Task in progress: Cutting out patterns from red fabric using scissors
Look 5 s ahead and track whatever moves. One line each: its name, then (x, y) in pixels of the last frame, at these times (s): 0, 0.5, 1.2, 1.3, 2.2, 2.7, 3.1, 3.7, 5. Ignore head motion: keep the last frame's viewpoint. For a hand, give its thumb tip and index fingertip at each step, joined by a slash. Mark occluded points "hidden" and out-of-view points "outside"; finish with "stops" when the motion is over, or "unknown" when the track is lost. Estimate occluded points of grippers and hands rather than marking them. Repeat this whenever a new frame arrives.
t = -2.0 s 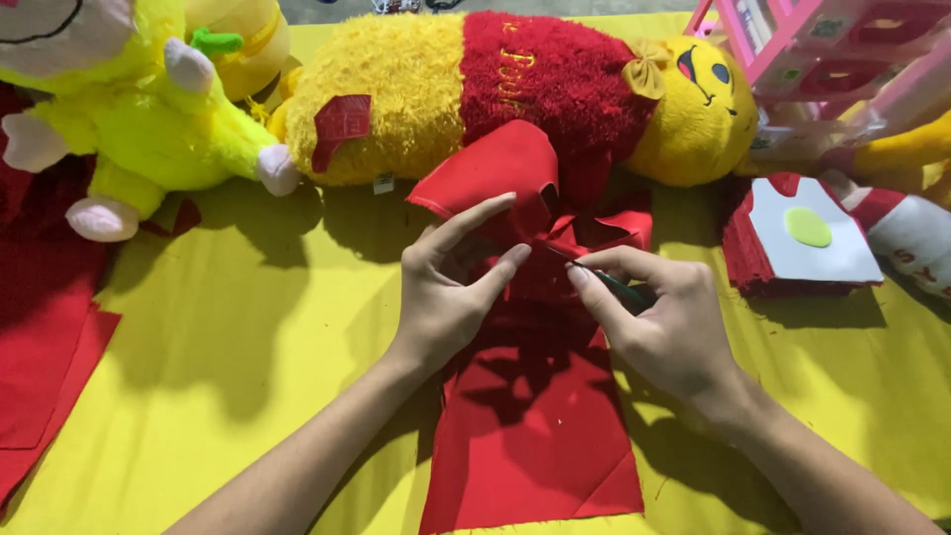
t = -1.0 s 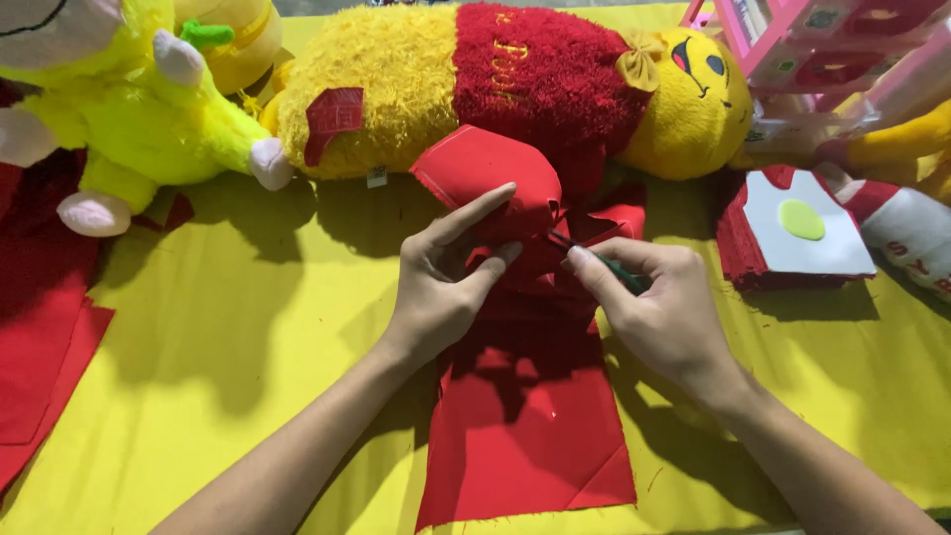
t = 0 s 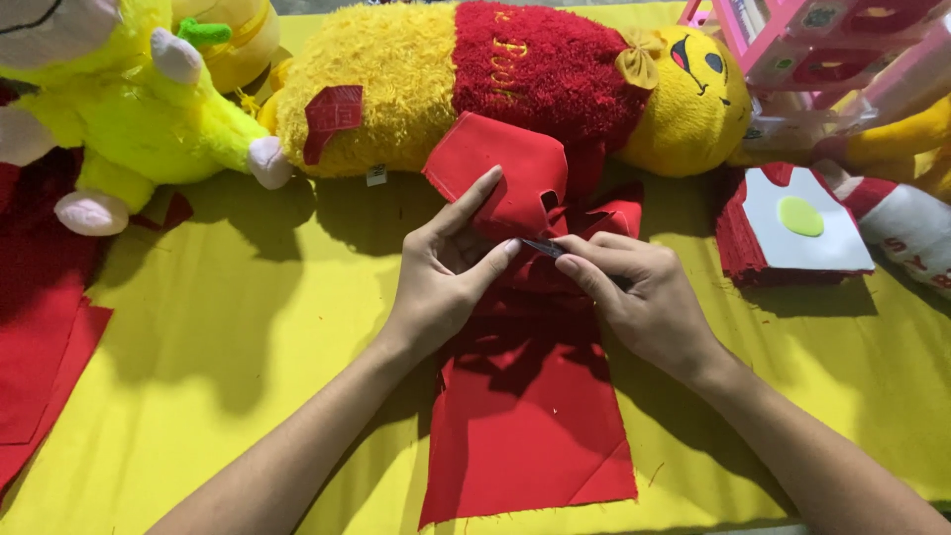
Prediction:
left hand: (518, 247)/(493, 168) (521, 256)/(509, 175) (521, 257)/(504, 173) (521, 255)/(499, 174) (520, 259)/(508, 173) (519, 260)/(509, 173) (534, 263)/(513, 175) (538, 269)/(520, 176) (519, 262)/(522, 179)
right hand: (566, 262)/(546, 244) (567, 262)/(544, 248) (570, 259)/(547, 243) (570, 260)/(547, 242) (569, 262)/(547, 246) (571, 261)/(545, 248) (569, 262)/(544, 249) (566, 262)/(548, 274) (568, 259)/(560, 290)

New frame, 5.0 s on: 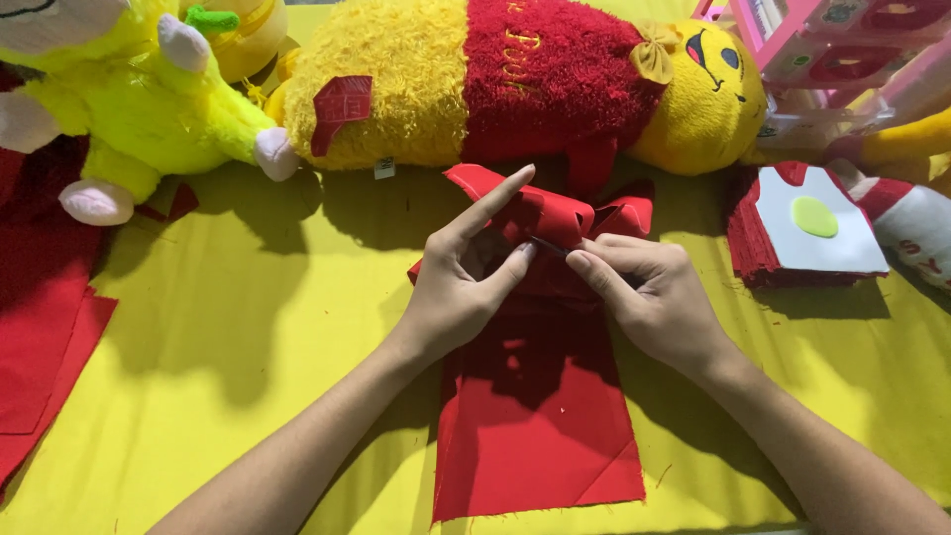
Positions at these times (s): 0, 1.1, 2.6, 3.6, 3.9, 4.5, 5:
left hand: (527, 257)/(531, 171) (541, 257)/(541, 175) (548, 269)/(542, 163) (544, 286)/(552, 183) (543, 287)/(554, 183) (548, 291)/(563, 186) (550, 290)/(566, 186)
right hand: (577, 254)/(569, 286) (575, 251)/(595, 311) (572, 258)/(598, 319) (568, 271)/(587, 322) (565, 269)/(583, 321) (562, 272)/(564, 295) (565, 277)/(562, 295)

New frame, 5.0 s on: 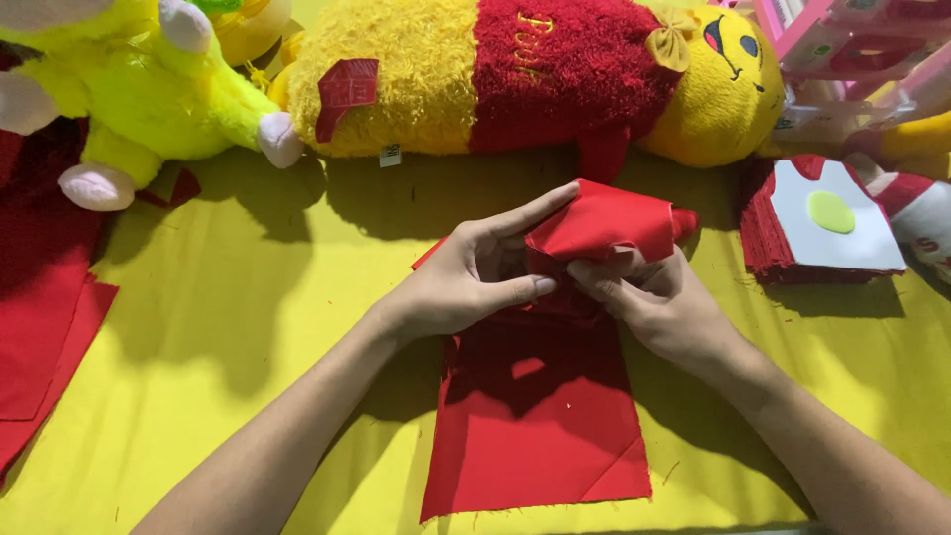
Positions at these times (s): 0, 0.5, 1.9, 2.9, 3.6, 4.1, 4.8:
small green-handled snip scissors: hidden hidden (593, 274) (626, 246) (626, 244) (614, 253) (590, 262)
left hand: (557, 284)/(574, 178) (557, 285)/(574, 180) (514, 210)/(541, 177) (544, 254)/(539, 164) (556, 252)/(551, 218) (535, 235)/(515, 188) (523, 226)/(491, 185)
right hand: (571, 271)/(568, 289) (569, 266)/(565, 277) (576, 287)/(568, 281) (563, 260)/(611, 277) (564, 255)/(607, 263) (578, 265)/(594, 269) (581, 257)/(561, 269)

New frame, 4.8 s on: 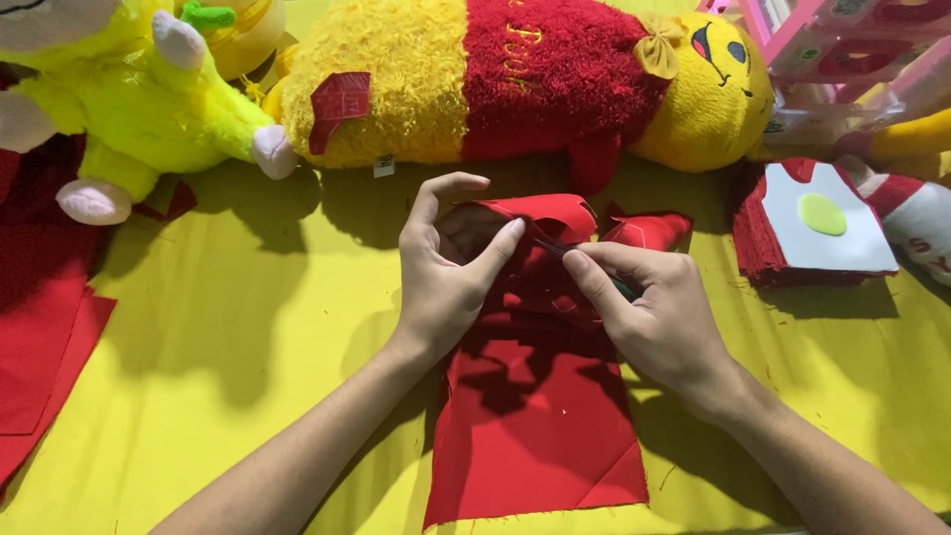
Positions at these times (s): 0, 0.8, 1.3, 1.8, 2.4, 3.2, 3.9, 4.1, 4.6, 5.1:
small green-handled snip scissors: (585, 263) (591, 261) (597, 262) (596, 256) (590, 258) (568, 262) stops
left hand: (518, 229)/(486, 187) (533, 236)/(492, 185) (532, 241)/(529, 215) (530, 231)/(517, 207) (547, 253)/(519, 174) (549, 268)/(513, 161) (543, 272)/(510, 158) (540, 273)/(514, 159) (549, 277)/(517, 160) (551, 275)/(513, 159)
right hand: (576, 258)/(557, 271) (578, 256)/(563, 269) (581, 261)/(571, 268) (586, 260)/(566, 244) (585, 262)/(562, 265) (573, 266)/(595, 312) (576, 274)/(580, 296) (574, 276)/(592, 307) (572, 275)/(583, 304) (574, 272)/(570, 294)

